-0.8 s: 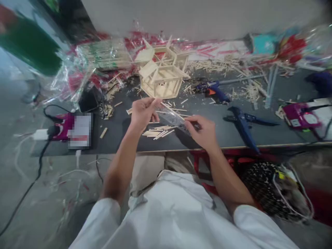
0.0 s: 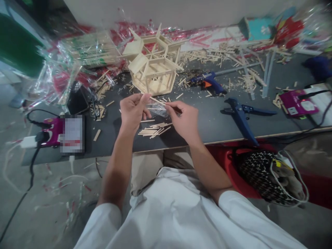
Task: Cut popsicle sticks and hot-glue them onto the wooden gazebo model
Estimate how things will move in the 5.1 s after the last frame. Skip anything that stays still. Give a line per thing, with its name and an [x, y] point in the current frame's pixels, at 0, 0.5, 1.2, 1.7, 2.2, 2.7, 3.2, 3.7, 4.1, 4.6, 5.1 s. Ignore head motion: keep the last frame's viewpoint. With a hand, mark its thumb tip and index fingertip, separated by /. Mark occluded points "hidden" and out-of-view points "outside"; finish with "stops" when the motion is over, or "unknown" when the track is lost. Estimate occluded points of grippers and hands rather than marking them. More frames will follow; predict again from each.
clear plastic ruler: [158, 111] [162, 112] [159, 112] [158, 112] [157, 112] [157, 111] [158, 113] [174, 118] stops
short wooden stick: [158, 102] [162, 103] [159, 102] [158, 102] [158, 102] [157, 102] [158, 103] [167, 84] [162, 92] [164, 98] [164, 99]
left hand: [152, 91]/[150, 101] [152, 91]/[150, 101] [151, 92]/[149, 100] [152, 92]/[149, 100] [151, 92]/[149, 101] [151, 92]/[149, 101] [150, 98]/[147, 102] [146, 108]/[145, 106] [156, 93]/[152, 94] [157, 101]/[160, 100] [156, 103]/[159, 102]
right hand: [166, 107]/[164, 108] [178, 103]/[176, 108] [170, 107]/[166, 108] [168, 109]/[162, 107] [167, 109]/[162, 107] [167, 108]/[161, 107] [170, 107]/[164, 107] [181, 87]/[175, 88] [172, 93]/[167, 94] [167, 100]/[161, 102] [166, 100]/[161, 100]

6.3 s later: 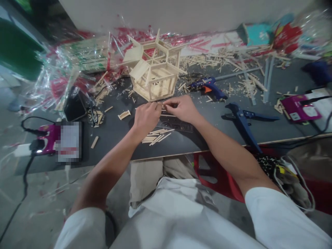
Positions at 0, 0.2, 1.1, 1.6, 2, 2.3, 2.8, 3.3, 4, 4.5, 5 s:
blue cutting pliers: [241, 120] [241, 120] [241, 120] [241, 120] [245, 124] [244, 122] [244, 122] [243, 122] [241, 124] [226, 116] [226, 116]
long thin wooden stick: hidden hidden hidden [176, 106] [180, 109] [181, 109] [182, 108] [180, 109] [183, 110] [180, 101] [169, 105]
left hand: [155, 111]/[160, 108] [155, 111]/[160, 107] [153, 111]/[158, 108] [161, 111]/[161, 111] [167, 112]/[163, 114] [165, 107]/[157, 123] [165, 110]/[159, 122] [162, 113]/[158, 124] [165, 112]/[161, 124] [162, 110]/[165, 108] [162, 112]/[167, 107]
right hand: [166, 107]/[161, 109] [165, 107]/[161, 109] [165, 107]/[162, 110] [230, 121]/[240, 105] [240, 133]/[256, 113] [240, 132]/[257, 114] [242, 130]/[256, 113] [242, 131]/[257, 114] [243, 132]/[247, 119] [210, 113]/[206, 104] [170, 109]/[168, 105]

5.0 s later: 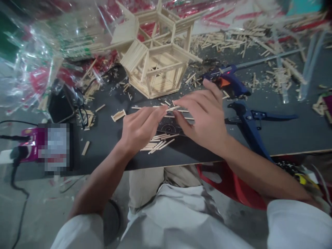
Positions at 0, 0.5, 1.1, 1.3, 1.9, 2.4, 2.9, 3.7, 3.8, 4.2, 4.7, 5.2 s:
long thin wooden stick: [172, 108] [175, 110] [176, 112] [175, 112] [175, 113] [174, 112] [175, 115] stops
left hand: [163, 117]/[170, 110] [165, 118]/[171, 111] [163, 120]/[173, 110] [163, 122]/[175, 111] [164, 123]/[173, 113] [165, 116]/[170, 112] [167, 120]/[173, 114] stops
right hand: [174, 112]/[171, 106] [181, 111]/[174, 110] [181, 111]/[178, 113] [177, 113]/[175, 114] [180, 111]/[177, 115] [178, 110]/[173, 113] [179, 113]/[176, 118] [181, 114]/[176, 119] [184, 114]/[177, 118] [184, 115]/[176, 118] [180, 115]/[176, 117] [185, 115]/[174, 118]

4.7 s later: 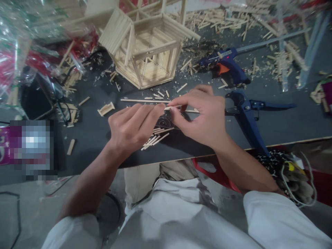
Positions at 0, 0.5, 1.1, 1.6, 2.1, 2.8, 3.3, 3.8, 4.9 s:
blue cutting pliers: [247, 113] [247, 113] [247, 113] [247, 113] [247, 113] [258, 121] [182, 124] [172, 117] [169, 117]
long thin wooden stick: [168, 109] [169, 107] [175, 103] [174, 103] [183, 100] [187, 94] [197, 85] [191, 88] [187, 86]
left hand: [157, 113]/[166, 109] [157, 112]/[165, 109] [157, 111]/[160, 107] [158, 110]/[159, 108] [158, 109]/[160, 106] [151, 108]/[156, 105] [150, 109]/[154, 100] [151, 109]/[155, 104] [147, 109]/[152, 104]
right hand: [173, 107]/[168, 110] [179, 107]/[167, 110] [189, 98]/[179, 102] [185, 100]/[179, 104] [195, 102]/[194, 88] [254, 137]/[259, 116] [181, 143]/[178, 133] [174, 141]/[169, 129] [168, 140]/[165, 137]

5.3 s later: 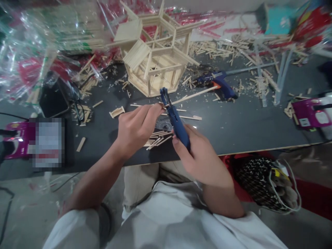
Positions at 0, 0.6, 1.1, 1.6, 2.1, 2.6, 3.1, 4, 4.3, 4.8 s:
blue cutting pliers: [175, 119] [173, 119] [174, 119] [174, 119] [173, 120] [174, 120] [175, 120] [185, 116] [222, 120] [233, 120]
left hand: [159, 113]/[163, 110] [159, 112]/[162, 110] [158, 112]/[161, 110] [158, 113]/[160, 110] [156, 114]/[162, 111] [156, 114]/[162, 112] [158, 115]/[162, 109] [165, 117]/[168, 111] [155, 110]/[160, 105] [159, 115]/[162, 115]
right hand: [173, 138]/[170, 134] [170, 140]/[168, 125] [173, 141]/[167, 131] [168, 135]/[171, 137] [170, 143]/[171, 132] [172, 143]/[170, 135] [174, 142]/[175, 144] [176, 130]/[183, 141] [215, 131]/[220, 138] [231, 123]/[244, 115]

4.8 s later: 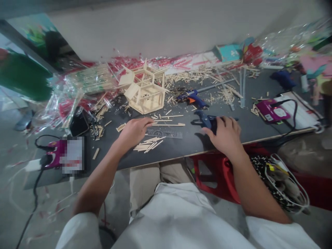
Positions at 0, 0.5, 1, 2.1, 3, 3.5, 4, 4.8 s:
short wooden stick: hidden [160, 111] [163, 114] [152, 114] [156, 113] [155, 116] [141, 135] [141, 135]
left hand: [150, 125]/[153, 125] [158, 117]/[160, 118] [157, 119]/[158, 118] [151, 115]/[151, 114] [154, 116]/[154, 116] [155, 117]/[155, 117] [143, 110]/[138, 110] [145, 104]/[144, 105]
right hand: [205, 126]/[216, 119] [157, 98]/[162, 108] [165, 101]/[166, 111] [174, 95]/[169, 105] [164, 112]/[163, 111] [157, 116]/[158, 115] [164, 100]/[166, 102] [162, 100]/[162, 101]

